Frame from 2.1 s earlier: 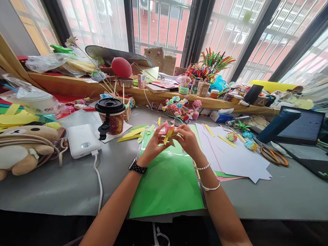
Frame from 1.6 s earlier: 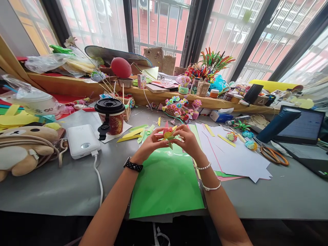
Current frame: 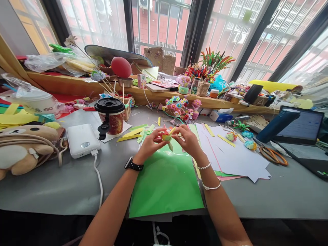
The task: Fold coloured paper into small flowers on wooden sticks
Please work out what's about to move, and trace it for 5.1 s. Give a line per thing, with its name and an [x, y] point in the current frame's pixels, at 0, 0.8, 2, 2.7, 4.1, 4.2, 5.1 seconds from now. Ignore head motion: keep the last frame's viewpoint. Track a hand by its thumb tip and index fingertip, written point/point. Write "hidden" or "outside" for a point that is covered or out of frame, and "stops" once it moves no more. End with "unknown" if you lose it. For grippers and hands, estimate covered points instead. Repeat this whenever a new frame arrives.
pink, yellow and green paper flower: [166, 137] [165, 140] [167, 139] [167, 144] [167, 142] [167, 142] [165, 136]
thin wooden stick: [180, 135] [188, 135] [184, 140] [185, 140] [188, 143] [187, 143] [185, 141]
left hand: [170, 142]/[168, 131] [169, 145]/[167, 138] [169, 144]/[165, 133] [167, 142]/[166, 142] [167, 140]/[169, 139] [168, 140]/[168, 140] [168, 141]/[167, 132]
right hand: [174, 135]/[173, 135] [180, 131]/[176, 128] [171, 142]/[172, 143] [170, 141]/[169, 142] [170, 140]/[172, 143] [170, 140]/[172, 142] [169, 137]/[167, 136]

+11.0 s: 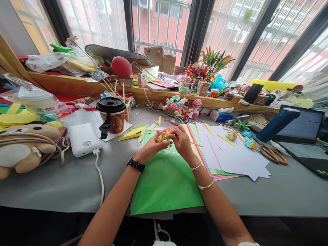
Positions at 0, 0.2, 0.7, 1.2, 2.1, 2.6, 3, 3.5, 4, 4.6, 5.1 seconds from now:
pink, yellow and green paper flower: [165, 135] [165, 135] [165, 135] [165, 135] [167, 133] [167, 133] [167, 133] [166, 136] [161, 132] [163, 132] [166, 127]
thin wooden stick: [181, 139] [182, 140] [182, 139] [182, 140] [179, 138] [179, 137] [185, 133] [182, 136] [182, 137] [181, 135] [181, 134]
left hand: [169, 142]/[169, 132] [169, 142]/[169, 132] [169, 142]/[169, 133] [170, 142]/[169, 133] [168, 140]/[167, 129] [168, 141]/[168, 130] [167, 141]/[166, 128] [169, 141]/[168, 133] [163, 133]/[163, 129] [161, 132]/[164, 131] [168, 137]/[163, 129]
right hand: [170, 134]/[170, 136] [169, 135]/[169, 136] [169, 135]/[169, 137] [169, 135]/[169, 137] [170, 136]/[170, 135] [171, 134]/[171, 135] [177, 131]/[176, 129] [172, 135]/[172, 135] [172, 138]/[172, 133] [167, 140]/[165, 134] [174, 132]/[172, 131]

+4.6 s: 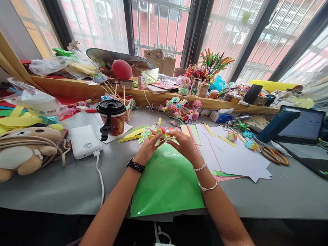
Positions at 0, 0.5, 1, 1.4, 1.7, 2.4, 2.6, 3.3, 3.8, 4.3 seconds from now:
pink, yellow and green paper flower: [163, 134] [166, 128] [165, 129] [167, 134] [166, 136] [169, 144] [169, 145] [169, 139] [167, 139] [167, 142]
left hand: [161, 133]/[164, 132] [168, 138]/[163, 131] [166, 142]/[171, 133] [168, 140]/[170, 135] [164, 136]/[165, 133] [170, 139]/[169, 136] [171, 141]/[169, 138] [167, 138]/[164, 136] [168, 139]/[166, 135] [168, 140]/[166, 138]
right hand: [167, 142]/[165, 135] [174, 133]/[172, 132] [172, 134]/[171, 135] [169, 135]/[170, 137] [172, 134]/[172, 131] [170, 137]/[169, 136] [171, 139]/[170, 138] [171, 136]/[170, 133] [170, 137]/[170, 134] [168, 139]/[172, 139]

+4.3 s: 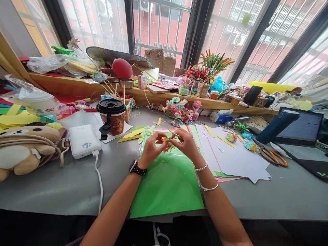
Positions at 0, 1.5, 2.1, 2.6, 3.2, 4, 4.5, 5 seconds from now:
pink, yellow and green paper flower: [167, 142] [170, 143] [170, 145] [170, 145] [170, 145] [170, 150] stops

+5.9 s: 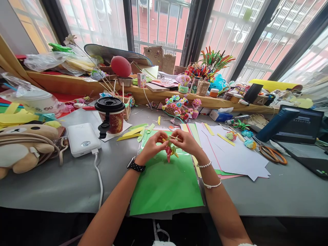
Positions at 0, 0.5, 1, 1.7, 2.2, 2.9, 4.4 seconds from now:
right hand: [170, 141]/[173, 140] [171, 141]/[172, 140] [171, 140]/[172, 140] [169, 141]/[172, 140] [170, 140]/[172, 142] [171, 139]/[167, 135] [169, 140]/[167, 138]

